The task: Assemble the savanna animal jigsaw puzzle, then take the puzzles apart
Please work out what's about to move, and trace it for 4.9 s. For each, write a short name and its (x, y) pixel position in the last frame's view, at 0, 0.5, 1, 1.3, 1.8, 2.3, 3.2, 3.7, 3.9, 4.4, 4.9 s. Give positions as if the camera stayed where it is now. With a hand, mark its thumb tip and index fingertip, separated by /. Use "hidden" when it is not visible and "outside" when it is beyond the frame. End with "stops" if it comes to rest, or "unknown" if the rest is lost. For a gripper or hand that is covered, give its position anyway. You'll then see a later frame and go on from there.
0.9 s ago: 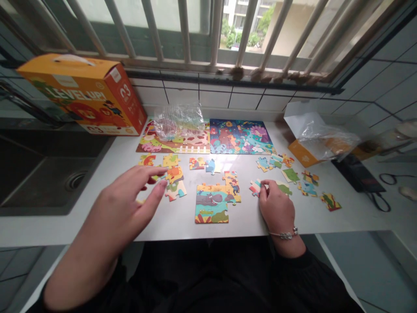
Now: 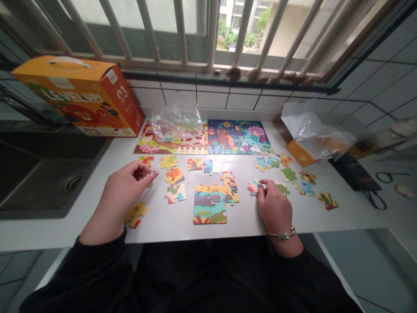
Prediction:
green and yellow puzzle piece: (149, 177) (218, 206) (235, 211) (232, 213) (231, 211) (231, 211) (231, 211) (225, 212) stops
left hand: (158, 173)/(149, 176) (221, 210)/(208, 212) (221, 218)/(220, 214) (225, 225)/(225, 214) (223, 223)/(227, 214) (224, 223)/(227, 214) (224, 223)/(227, 215) (218, 224)/(222, 217) stops
right hand: (262, 188)/(261, 183) (224, 223)/(228, 202) (242, 219)/(237, 210) (242, 222)/(236, 214) (240, 221)/(235, 213) (240, 221)/(235, 213) (240, 222)/(235, 211) (233, 221)/(230, 208) (231, 221)/(229, 208) (225, 179)/(222, 169) (214, 169)/(212, 157)

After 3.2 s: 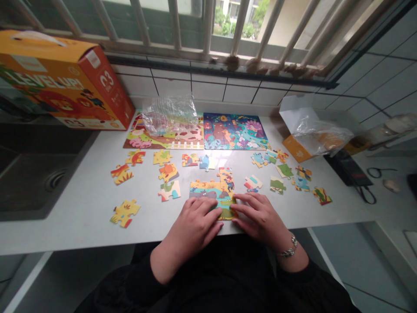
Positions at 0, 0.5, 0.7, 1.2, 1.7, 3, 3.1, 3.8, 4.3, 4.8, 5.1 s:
partly assembled savanna puzzle: (212, 193) (206, 194) (206, 195) (204, 199) stops
green and yellow puzzle piece: (227, 209) (220, 211) stops
blue and cream puzzle piece: (207, 162) (207, 162) (207, 162) (207, 162) (204, 160) (242, 170) stops
left hand: (219, 221)/(223, 212) (213, 222)/(218, 214) (212, 222)/(217, 214) (214, 222)/(216, 215) (214, 223)/(217, 216) (208, 216)/(212, 211) (208, 216)/(213, 210) (207, 218)/(212, 213) (164, 159)/(162, 150) (163, 163)/(154, 157) (165, 163)/(153, 158)
right hand: (236, 218)/(231, 208) (229, 218)/(226, 205) (227, 218)/(226, 205) (221, 175)/(218, 165) (209, 165)/(207, 152) (253, 184)/(246, 182) stops

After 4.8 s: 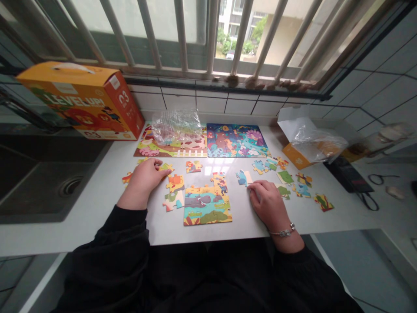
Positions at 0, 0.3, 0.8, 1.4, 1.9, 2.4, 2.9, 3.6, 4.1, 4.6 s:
partly assembled savanna puzzle: (207, 204) (207, 204) (207, 204) (207, 204) (207, 204) (207, 204) (203, 194) (198, 196) (201, 205) (201, 205)
yellow puzzle piece with green patches: (166, 168) (166, 169) (164, 164) (228, 215) (240, 212) (235, 210) (228, 209) (225, 209) (228, 212) (228, 212)
lion face puzzle piece: (145, 164) (145, 164) (145, 164) (145, 164) (145, 164) (145, 164) (145, 164) (145, 164) (145, 164) (165, 177)
left hand: (170, 170)/(161, 164) (171, 170)/(161, 165) (171, 165)/(164, 162) (228, 208)/(220, 216) (224, 222)/(228, 217) (226, 223)/(232, 214) (219, 219)/(224, 212) (214, 219)/(221, 213) (170, 185)/(166, 177) (170, 167)/(167, 157)
right hand: (252, 191)/(248, 189) (252, 191)/(248, 189) (252, 191)/(248, 189) (227, 227)/(229, 209) (241, 221)/(236, 212) (239, 219)/(232, 211) (231, 217)/(225, 210) (228, 217)/(222, 210) (228, 216)/(224, 209) (230, 214)/(225, 205)

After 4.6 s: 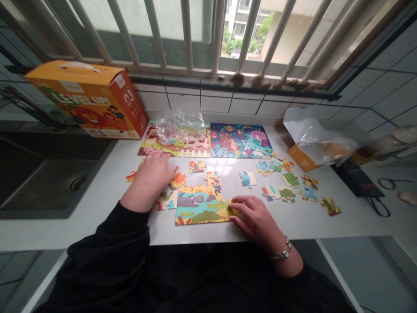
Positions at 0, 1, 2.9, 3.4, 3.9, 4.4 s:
lion face puzzle piece: (167, 176) (222, 213) (237, 203) (237, 203) (237, 203) (246, 198)
yellow and red striped puzzle piece: (132, 177) (132, 177) (143, 181) stops
yellow puzzle piece with red corner: (138, 215) (138, 215) (138, 215) (140, 214) (137, 214) (203, 195)
left hand: (173, 166)/(170, 157) (218, 214)/(222, 206) (141, 176)/(133, 179) (140, 224)/(141, 209) (144, 214)/(133, 210) (200, 195)/(192, 195)
right hand: (233, 216)/(228, 207) (231, 221)/(230, 201) (239, 209)/(240, 189) (239, 209)/(240, 190) (239, 210)/(240, 190) (244, 206)/(250, 188)

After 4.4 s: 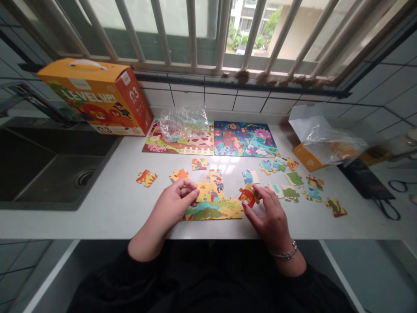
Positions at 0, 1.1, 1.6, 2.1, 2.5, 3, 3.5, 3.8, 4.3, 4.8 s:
partly assembled savanna puzzle: (210, 206) (219, 204) (206, 196) stops
lion face puzzle piece: (248, 196) (250, 193) (238, 192) (236, 195) (235, 196) (235, 196) (238, 193) stops
yellow puzzle piece with red corner: (206, 191) (232, 187) (229, 189) stops
left hand: (202, 191)/(195, 191) (219, 196)/(222, 189) (225, 214)/(227, 197) (226, 214)/(228, 202) (227, 214)/(227, 197) stops
right hand: (246, 204)/(253, 186) (248, 201)/(254, 184) (238, 198)/(240, 181) (236, 202)/(237, 184) (235, 202)/(237, 185) (235, 203)/(236, 186) (238, 200)/(239, 184) stops

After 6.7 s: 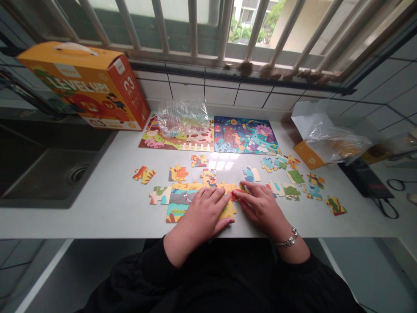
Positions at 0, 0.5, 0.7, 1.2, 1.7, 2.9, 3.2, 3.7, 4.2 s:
yellow and red striped puzzle piece: (144, 175) (144, 174) (141, 173) (187, 176) (230, 198) (233, 207) (234, 212) (245, 212) (241, 212)
left hand: (232, 218)/(230, 196) (148, 175)/(139, 169) (144, 176)/(133, 166) (192, 183)/(179, 180) (227, 201)/(220, 196) (236, 204)/(235, 187) (238, 213)/(239, 195) (238, 227)/(239, 212) (235, 223)/(242, 211)
right hand: (241, 201)/(233, 194) (249, 196)/(243, 180) (250, 196)/(245, 181) (250, 197)/(246, 182) (244, 203)/(246, 184) (238, 218)/(236, 202) (245, 223)/(238, 216) (258, 225)/(247, 218) (248, 222)/(245, 217)

